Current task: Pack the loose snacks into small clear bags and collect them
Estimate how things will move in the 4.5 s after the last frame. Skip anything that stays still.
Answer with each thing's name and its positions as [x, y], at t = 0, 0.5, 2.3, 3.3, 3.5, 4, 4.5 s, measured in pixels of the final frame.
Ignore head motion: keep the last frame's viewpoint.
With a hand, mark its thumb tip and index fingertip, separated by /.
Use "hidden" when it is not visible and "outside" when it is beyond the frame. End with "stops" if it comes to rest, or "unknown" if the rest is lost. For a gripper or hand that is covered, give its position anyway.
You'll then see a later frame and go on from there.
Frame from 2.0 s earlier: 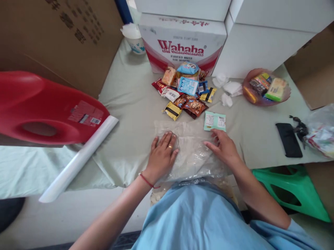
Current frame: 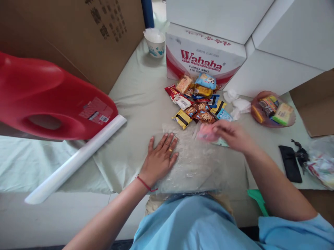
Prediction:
pink snack packet: [207, 133] [190, 159] stops
clear red-edged snack packet: hidden hidden hidden [214, 158] [220, 110] [214, 104] [214, 104]
left hand: [176, 153]/[179, 139] [176, 153]/[178, 139] [176, 153]/[178, 140] [177, 157]/[178, 139] [177, 157]/[178, 139] [169, 157]/[172, 142] [171, 160]/[174, 143]
right hand: [213, 128]/[210, 132] [201, 105]/[198, 100] [208, 92]/[210, 90] [216, 152]/[207, 153] [225, 110]/[219, 107] [209, 138]/[202, 128] [212, 132]/[214, 113]

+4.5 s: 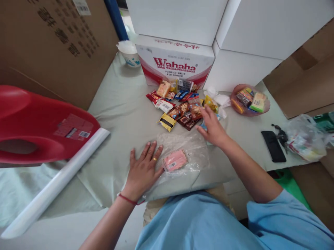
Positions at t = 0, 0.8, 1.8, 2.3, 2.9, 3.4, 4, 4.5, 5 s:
left hand: [162, 163]/[162, 147] [157, 163]/[154, 148] [160, 164]/[156, 146] [155, 159]/[153, 143] [153, 174]/[151, 155] [156, 171]/[160, 160] [160, 171]/[163, 154] [157, 175]/[158, 154] [147, 181]/[157, 162]
right hand: [196, 129]/[195, 111] [199, 132]/[192, 133] [171, 93]/[169, 92] [177, 154]/[178, 152] [178, 166]/[169, 156] [178, 168]/[170, 155] [181, 165]/[174, 154] [182, 164]/[173, 152] [177, 167]/[170, 153]

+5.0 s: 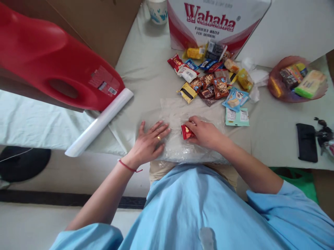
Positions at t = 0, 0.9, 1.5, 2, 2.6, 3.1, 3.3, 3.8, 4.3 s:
clear plastic wrap sheet: [183, 138] [192, 125] [183, 124] [187, 120] [187, 125] [186, 128] [188, 130] [198, 126] [198, 127]
small red snack packet: [188, 131] [197, 128] [195, 128] [199, 128] [194, 126] [191, 128] [191, 128] [197, 125] [197, 125]
left hand: [161, 143]/[172, 129] [166, 126]/[164, 130] [168, 139]/[170, 136] [195, 133]/[199, 126] [191, 135]/[194, 136] [161, 115]/[159, 109] [173, 128]/[167, 127] [196, 136]/[200, 124] [194, 137]/[198, 125]
right hand: [190, 139]/[185, 124] [217, 123]/[215, 124] [197, 122]/[195, 121] [195, 107]/[194, 96] [198, 134]/[186, 129] [196, 136]/[183, 135] [195, 135]/[183, 135] [204, 145]/[198, 144] [215, 126]/[216, 126]

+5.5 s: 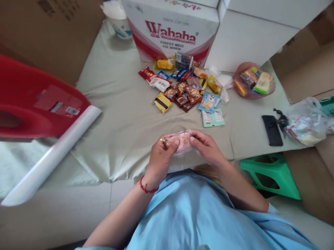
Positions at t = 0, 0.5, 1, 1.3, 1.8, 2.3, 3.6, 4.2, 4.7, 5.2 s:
clear plastic wrap sheet: [181, 142] [217, 99] [241, 71] [245, 69] stops
pink snack packet: [181, 142] [217, 99] [241, 71] [245, 69] stops
clear plastic wrap sheet: [225, 95] [225, 95] [225, 95] [225, 95] [228, 93] [203, 129] [188, 138] [180, 135] [189, 136] [178, 134]
left hand: [179, 139]/[176, 136] [141, 150]/[138, 146] [138, 155]/[138, 152] [138, 156]/[139, 151] [138, 157]/[139, 154] [201, 138]/[195, 134] [166, 130]/[162, 134] [157, 130]/[152, 135] [151, 125]/[148, 130] [156, 127]/[151, 130]

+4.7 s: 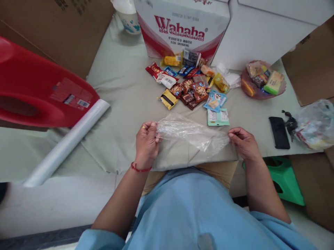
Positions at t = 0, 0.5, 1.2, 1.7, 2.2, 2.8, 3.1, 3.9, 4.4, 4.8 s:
clear plastic wrap sheet: [194, 134] [182, 131] [176, 123] [189, 121] [186, 130] [184, 125] [178, 124] [179, 134] [176, 132] [180, 133]
left hand: [158, 121]/[154, 125] [163, 123]/[157, 125] [140, 120]/[139, 107] [171, 123]/[187, 111] [148, 132]/[151, 136] [171, 129]/[166, 131] [154, 130]/[150, 131] [173, 129]/[174, 117] [152, 152]/[156, 148] [165, 164]/[166, 146]
right hand: [228, 134]/[228, 133] [185, 137]/[187, 132] [193, 123]/[195, 127] [195, 124]/[196, 126] [203, 117]/[206, 118] [203, 121]/[205, 121] [209, 117]/[210, 119] [193, 120]/[197, 120] [199, 120]/[202, 120] [199, 121]/[201, 120]

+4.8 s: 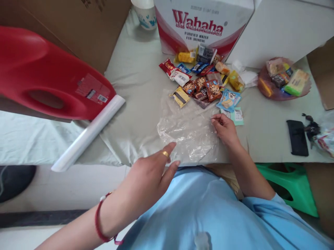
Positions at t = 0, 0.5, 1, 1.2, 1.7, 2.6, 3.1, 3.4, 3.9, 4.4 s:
clear plastic wrap sheet: [189, 131] [191, 135] [191, 134] [191, 132] [192, 131] [196, 136] [187, 132] [187, 131] [187, 135] [184, 135]
left hand: [177, 161]/[178, 144] [167, 147]/[163, 140] [166, 158]/[163, 165] [162, 154]/[176, 144] [169, 149]/[173, 139] [181, 143]/[189, 140] [164, 116]/[163, 109] [159, 113]/[153, 103] [175, 127]/[178, 125] [176, 140]/[177, 126]
right hand: [210, 120]/[212, 119] [214, 122]/[215, 121] [217, 122]/[217, 120] [217, 121]/[216, 119] [224, 123]/[224, 121] [169, 164]/[166, 163] [170, 166]/[162, 162] [166, 170]/[157, 159] [163, 170]/[158, 162] [210, 100]/[202, 95]

